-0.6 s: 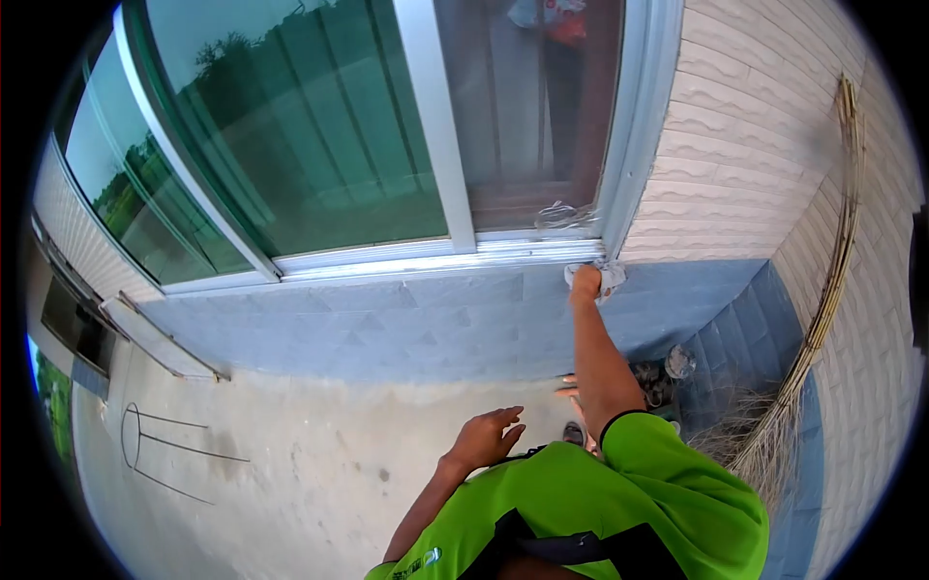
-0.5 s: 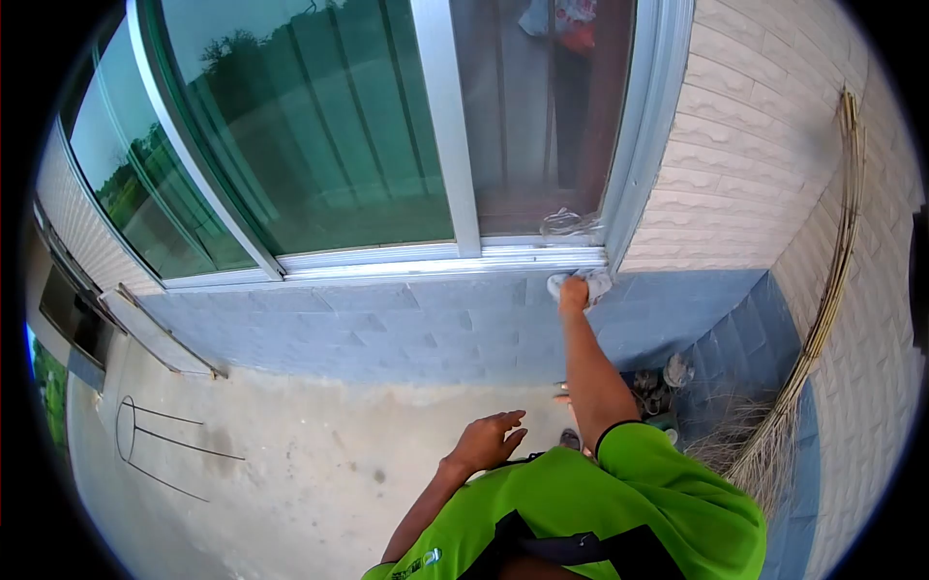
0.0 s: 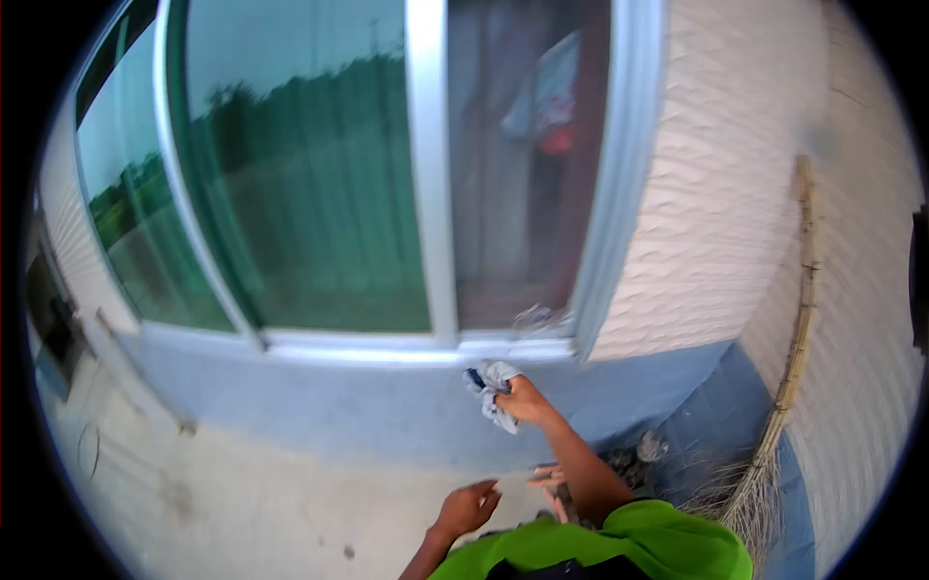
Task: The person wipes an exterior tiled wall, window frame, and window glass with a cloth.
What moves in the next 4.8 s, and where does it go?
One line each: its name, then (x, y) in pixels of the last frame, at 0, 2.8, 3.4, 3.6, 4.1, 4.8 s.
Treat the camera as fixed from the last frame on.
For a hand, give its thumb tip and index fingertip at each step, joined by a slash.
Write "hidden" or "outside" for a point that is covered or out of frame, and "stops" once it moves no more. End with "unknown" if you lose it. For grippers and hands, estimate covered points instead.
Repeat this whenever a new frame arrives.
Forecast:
gray and navy cleaning cloth: (493, 394) hidden hidden hidden (664, 146) (671, 169)

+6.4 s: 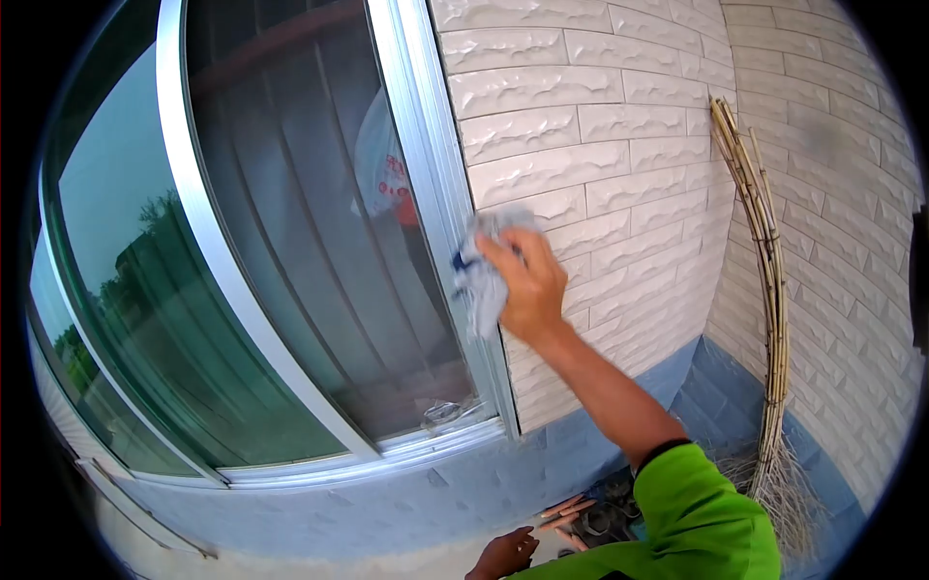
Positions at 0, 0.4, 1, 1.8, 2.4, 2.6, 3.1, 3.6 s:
gray and navy cleaning cloth: (486, 268) (596, 260) (655, 224) (672, 317) (705, 263) (705, 294) (610, 394) (570, 368)
left hand: (535, 540)/(531, 527) (538, 543)/(534, 529) (548, 532)/(542, 521) (541, 538)/(535, 525) (551, 533)/(548, 523) (556, 532)/(550, 521) (514, 552)/(511, 538) (478, 563)/(478, 550)
right hand: (490, 268)/(484, 238) (588, 261)/(605, 232) (654, 222)/(670, 195) (687, 306)/(687, 298) (723, 253)/(719, 246) (721, 287)/(718, 283) (615, 386)/(628, 385) (600, 357)/(600, 348)

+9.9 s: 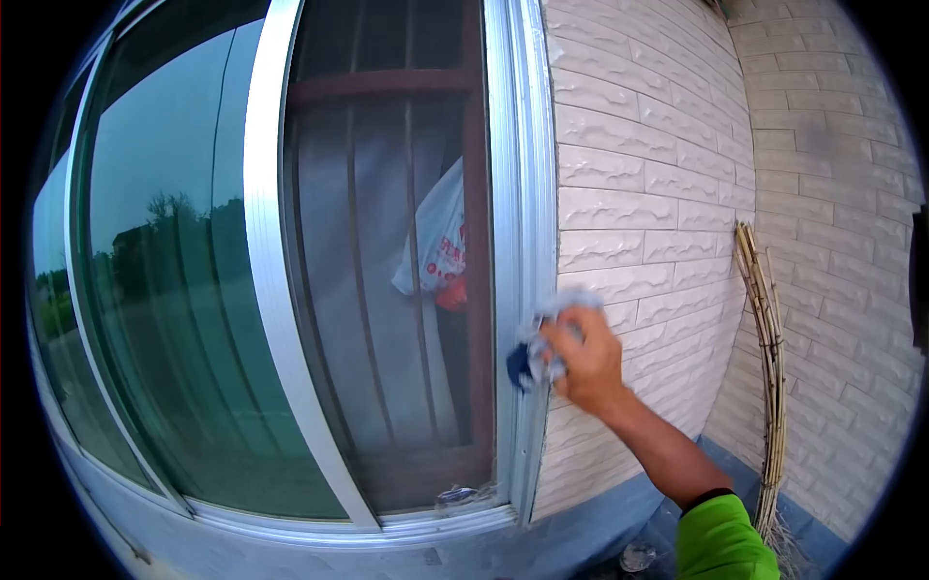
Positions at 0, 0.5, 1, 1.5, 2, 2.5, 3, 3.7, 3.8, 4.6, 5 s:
gray and navy cleaning cloth: hidden (451, 450) (494, 58) (500, 9) (509, 91) (509, 55) (507, 161) (504, 412) (506, 401) (502, 450) (529, 380)

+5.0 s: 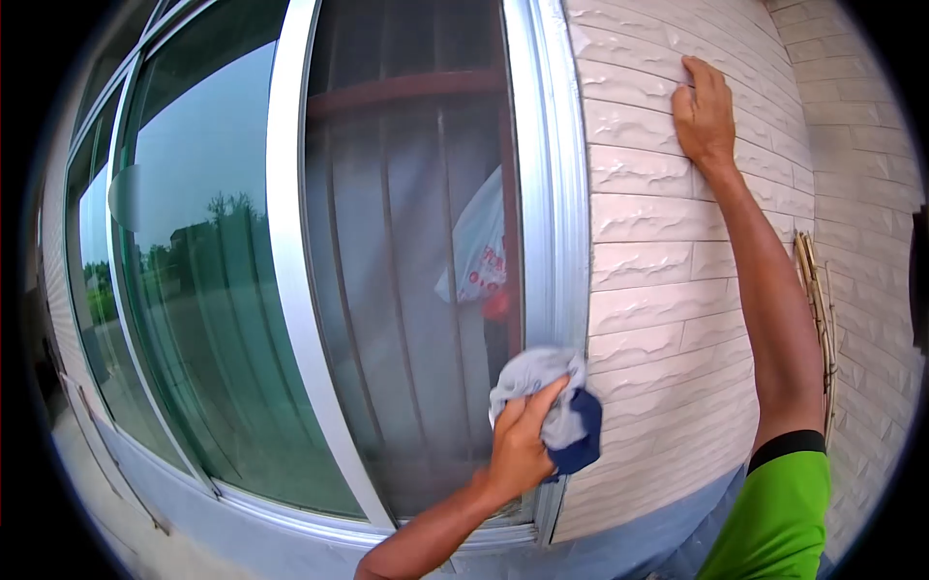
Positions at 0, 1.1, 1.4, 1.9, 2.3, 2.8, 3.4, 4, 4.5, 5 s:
gray and navy cleaning cloth: (552, 406) hidden hidden (548, 533) (665, 408) (721, 80) outside (785, 107) (687, 242) (746, 284)

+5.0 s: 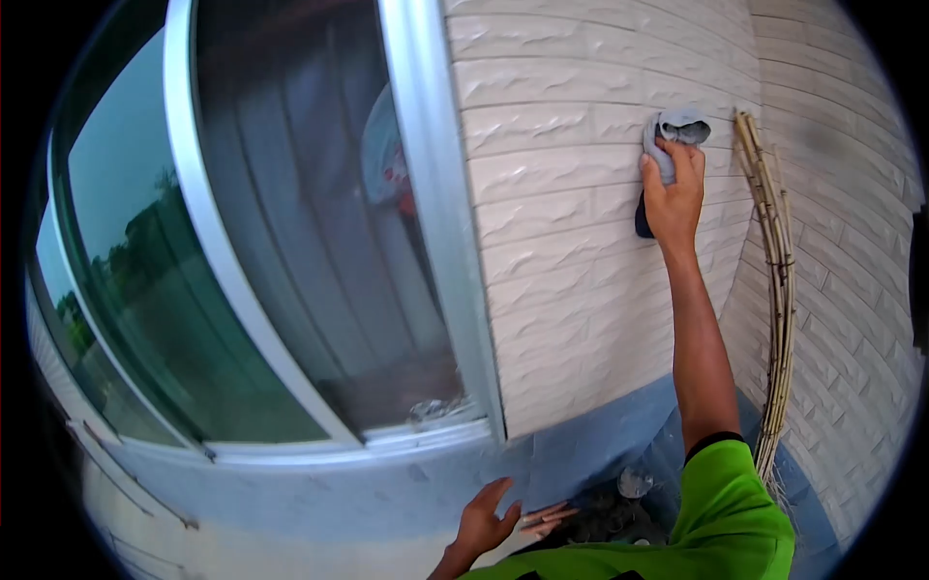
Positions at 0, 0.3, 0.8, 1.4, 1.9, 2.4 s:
gray and navy cleaning cloth: (668, 151) (544, 276) (348, 353) (276, 352) (264, 321) (133, 376)
left hand: (519, 503)/(509, 481) outside/(455, 576) outside outside outside outside
right hand: (650, 155)/(660, 138) (526, 293)/(535, 274) (344, 371)/(343, 354) (281, 371)/(265, 359) (260, 331)/(257, 315) (137, 387)/(131, 374)

